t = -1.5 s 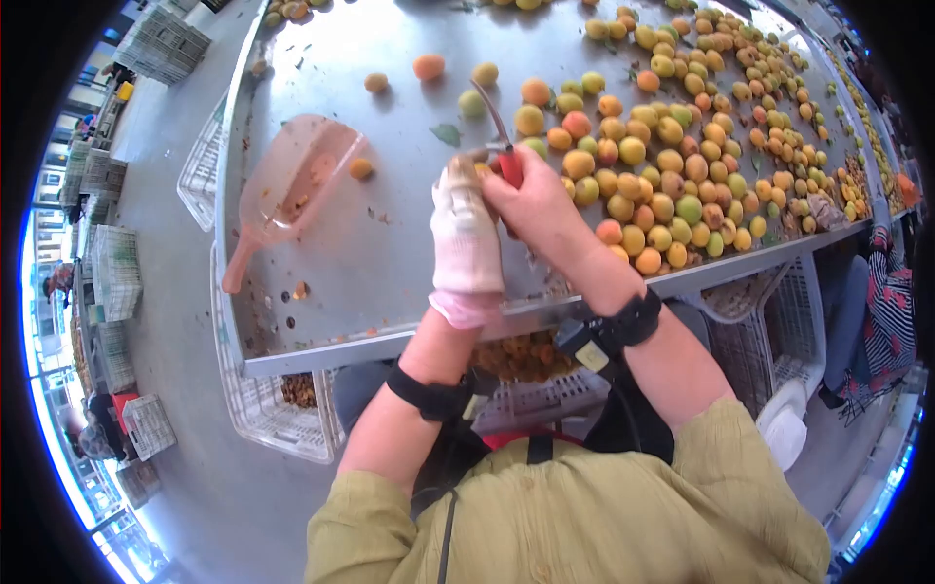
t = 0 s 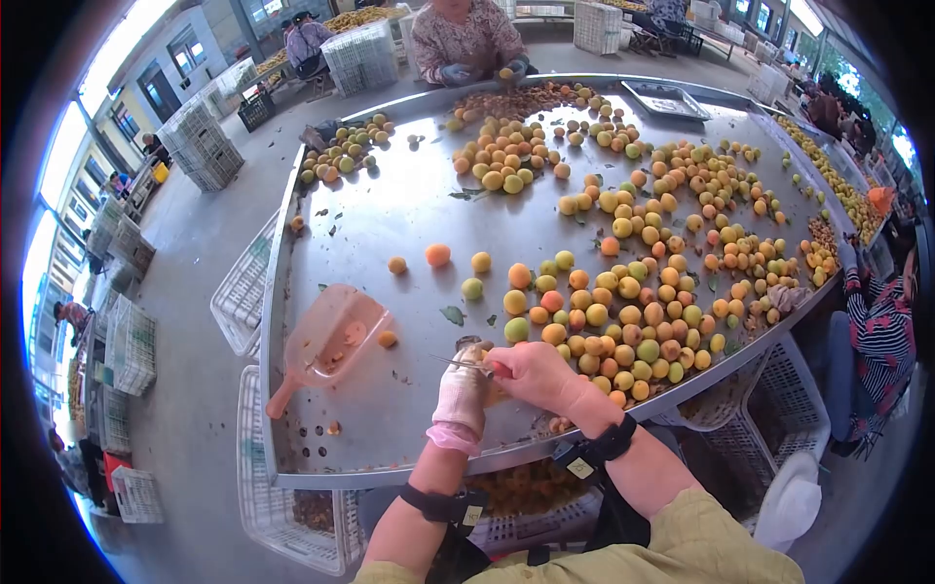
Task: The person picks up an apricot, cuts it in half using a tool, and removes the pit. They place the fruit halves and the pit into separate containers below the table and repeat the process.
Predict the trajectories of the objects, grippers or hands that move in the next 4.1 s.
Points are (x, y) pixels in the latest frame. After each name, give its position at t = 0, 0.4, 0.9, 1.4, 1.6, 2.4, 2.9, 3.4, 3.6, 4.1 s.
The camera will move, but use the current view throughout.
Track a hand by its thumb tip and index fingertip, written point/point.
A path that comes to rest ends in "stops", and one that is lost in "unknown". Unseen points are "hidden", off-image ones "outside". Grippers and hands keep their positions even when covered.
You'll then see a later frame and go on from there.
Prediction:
red-handled pitting knife: (489, 365) (491, 357) (502, 342) (518, 326) (566, 298) (614, 281) (587, 304) (609, 293) (645, 275) (620, 267)
yellow apricot: (486, 371) (482, 367) (433, 348) (443, 352) (449, 354) (571, 481) hidden hidden hidden hidden
left hand: (475, 350)/(485, 345) (470, 345)/(484, 339) (401, 333)/(426, 326) (407, 333)/(436, 325) (412, 331)/(445, 327) (549, 482)/(574, 461) (493, 354)/(497, 337) (598, 417)/(595, 403) (549, 381)/(551, 369) (591, 404)/(580, 364)
right hand: (497, 376)/(498, 370) (488, 369)/(489, 354) (487, 353)/(493, 357) (495, 338)/(502, 339) (539, 303)/(541, 319) (589, 282)/(588, 297) (577, 307)/(588, 311) (598, 290)/(603, 293) (628, 269)/(623, 269) (618, 273)/(607, 279)

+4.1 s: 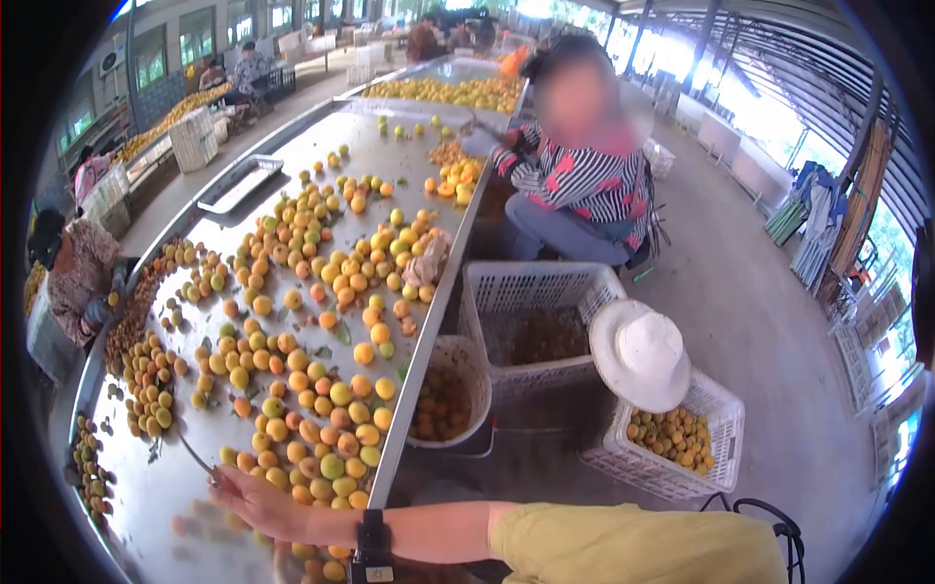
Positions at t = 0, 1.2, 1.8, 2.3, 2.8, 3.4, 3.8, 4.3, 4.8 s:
red-handled pitting knife: (215, 476) (234, 510) (179, 526) (176, 534) (222, 579) (231, 565) (239, 575) stops
large orange apricot: (181, 524) (181, 524) (181, 524) (184, 535) outside (244, 580) outside outside outside
left hand: (310, 579)/(285, 548) outside outside outside outside/(210, 572) outside/(224, 562) outside/(226, 567) outside/(231, 574) outside/(224, 579)
right hand: (214, 487)/(220, 491) (237, 525)/(236, 510) (193, 543)/(182, 527) (192, 549)/(178, 531) outside/(214, 578) outside/(228, 572) outside/(238, 581) outside outside

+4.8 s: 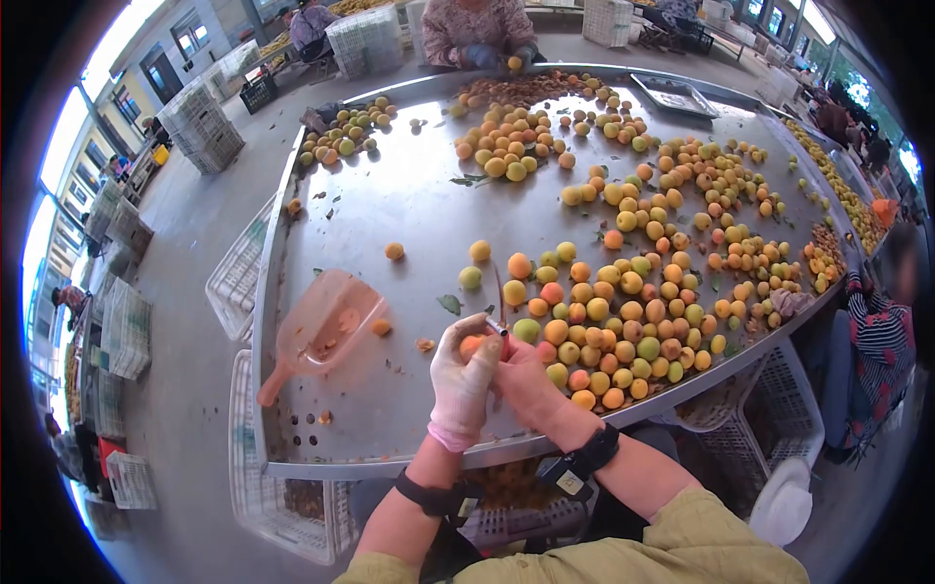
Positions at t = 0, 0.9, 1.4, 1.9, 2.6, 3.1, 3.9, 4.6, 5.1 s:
red-handled pitting knife: (498, 327) (502, 332) (503, 329) (511, 322) (487, 331) (533, 298) (586, 307) stops
large orange apricot: (475, 347) (483, 349) (472, 350) (490, 344) (468, 355) (511, 315) (465, 339) (474, 352) (476, 350)
left hand: (491, 336)/(478, 320) (508, 354)/(489, 317) (497, 350)/(476, 319) (457, 328)/(484, 309) (482, 342)/(475, 327) (476, 329)/(490, 310) (430, 314)/(471, 311) (471, 360)/(478, 312) (438, 325)/(476, 314)
right hand: (473, 354)/(469, 338) (481, 363)/(478, 341) (471, 366)/(467, 342) (473, 368)/(476, 323) (467, 363)/(463, 340) (494, 331)/(517, 305) (564, 320)/(583, 297) (474, 369)/(476, 333) (472, 363)/(474, 329)

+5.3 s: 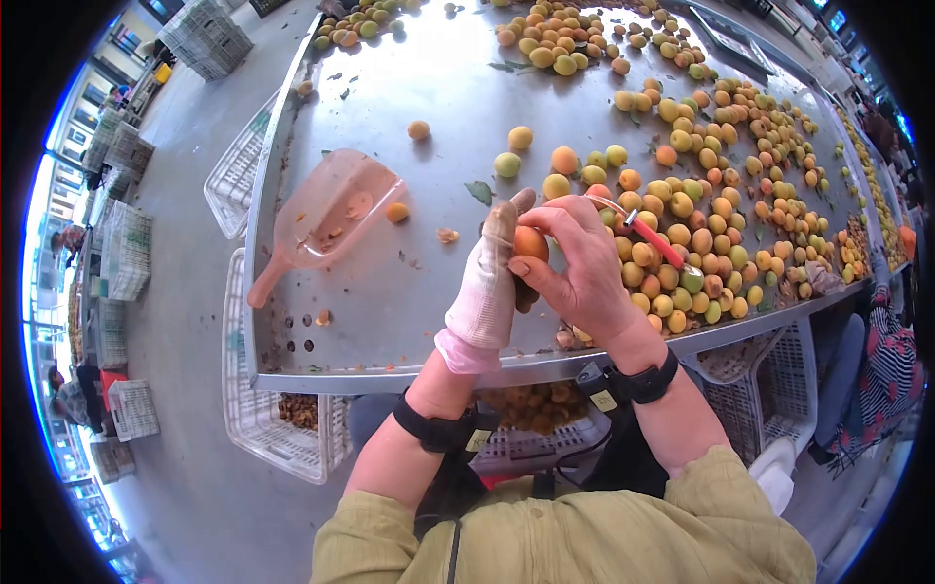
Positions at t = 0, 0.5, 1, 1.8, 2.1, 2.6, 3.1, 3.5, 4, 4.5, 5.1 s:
large orange apricot: (529, 245) (505, 249) (507, 244) hidden hidden hidden hidden (645, 255) (456, 209) (430, 227) (525, 263)
apricot half with pit: hidden hidden hidden hidden hidden hidden hidden (643, 257) (548, 235) (494, 267) (444, 298)
left hand: (495, 203)/(537, 205) (468, 217)/(490, 229) (483, 212)/(496, 228) (520, 224)/(510, 246) (474, 213)/(491, 229) (571, 219)/(557, 248) (713, 244)/(698, 274) (683, 173)/(689, 237) (401, 174)/(460, 173) (387, 187)/(436, 199) (464, 204)/(540, 208)
right hand: (514, 259)/(534, 214) (498, 243)/(511, 246) (508, 235)/(511, 243) (532, 224)/(507, 254) (503, 238)/(508, 250) (567, 220)/(525, 239) (667, 198)/(607, 220) (672, 214)/(661, 278) (569, 215)/(549, 222) (452, 281)/(444, 263) (535, 293)/(522, 237)

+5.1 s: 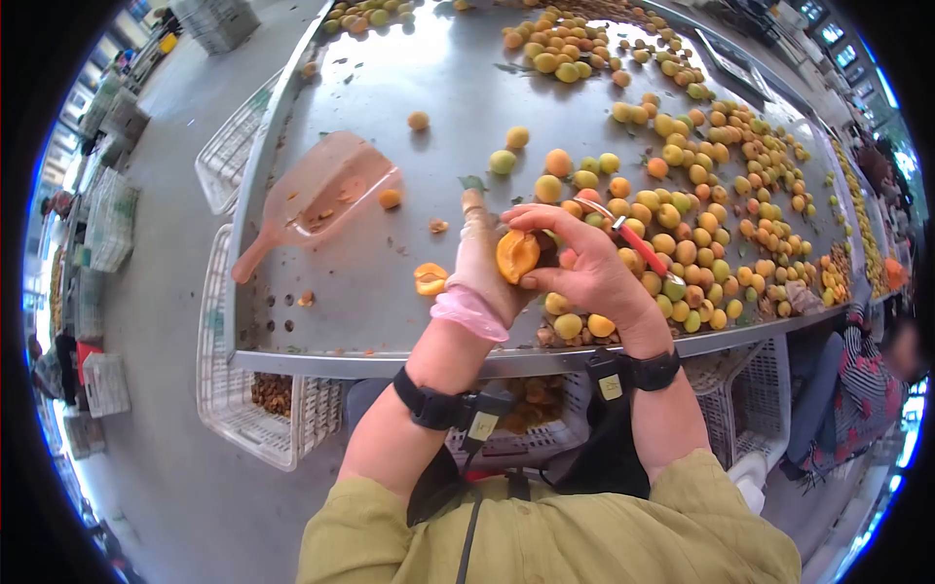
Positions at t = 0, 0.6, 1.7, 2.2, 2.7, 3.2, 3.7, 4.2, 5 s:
large orange apricot: (516, 254) (565, 208) hidden (490, 514) (380, 272) (360, 259) stops
brown apricot pit: (438, 226) (438, 226) (438, 226) (438, 226) (436, 228) (433, 230) (295, 270) (160, 326) hidden
small apricot scrap: (305, 299) (305, 299) (305, 299) (305, 299) (305, 299) (305, 299) (306, 299) (182, 351) hidden
left hand: (460, 192)/(534, 204) (497, 210)/(568, 224) (524, 213)/(572, 255) (437, 196)/(491, 209) (444, 215)/(479, 210) (412, 192)/(458, 211) (345, 235)/(377, 255) (454, 501)/(494, 395) (415, 170)/(430, 182)
right hand: (525, 283)/(516, 228) (559, 224)/(559, 190) (584, 582)/outside (544, 564)/(400, 498) (384, 288)/(366, 254) (419, 230)/(419, 208) (314, 299)/(304, 292) (229, 316)/(231, 291) (641, 250)/(647, 240)

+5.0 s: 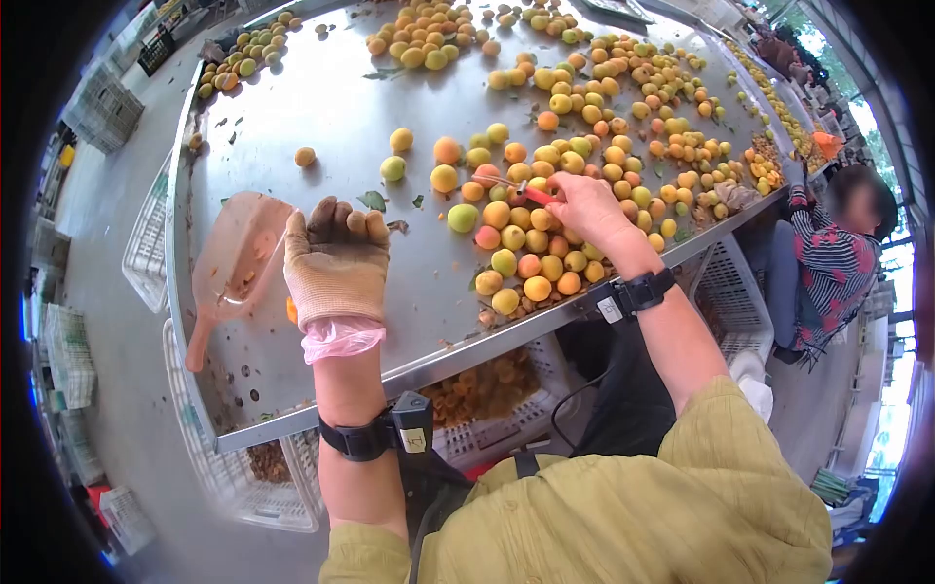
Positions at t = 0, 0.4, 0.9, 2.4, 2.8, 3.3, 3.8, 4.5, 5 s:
red-handled pitting knife: (527, 191) (541, 160) (566, 171) (595, 193) (485, 195) (509, 176) (498, 179) (493, 218) (480, 226)
yellow apricot: (497, 215) (497, 215) (497, 215) (497, 215) (493, 216) (497, 194) (420, 196) (409, 198) (412, 200)
right hand: (552, 205)/(555, 193) (526, 172)/(530, 162) (549, 178)/(553, 177) (572, 197)/(575, 198) (492, 219)/(506, 205) (491, 203)/(511, 170) (502, 181)/(497, 190) (483, 223)/(497, 227) (462, 239)/(483, 239)

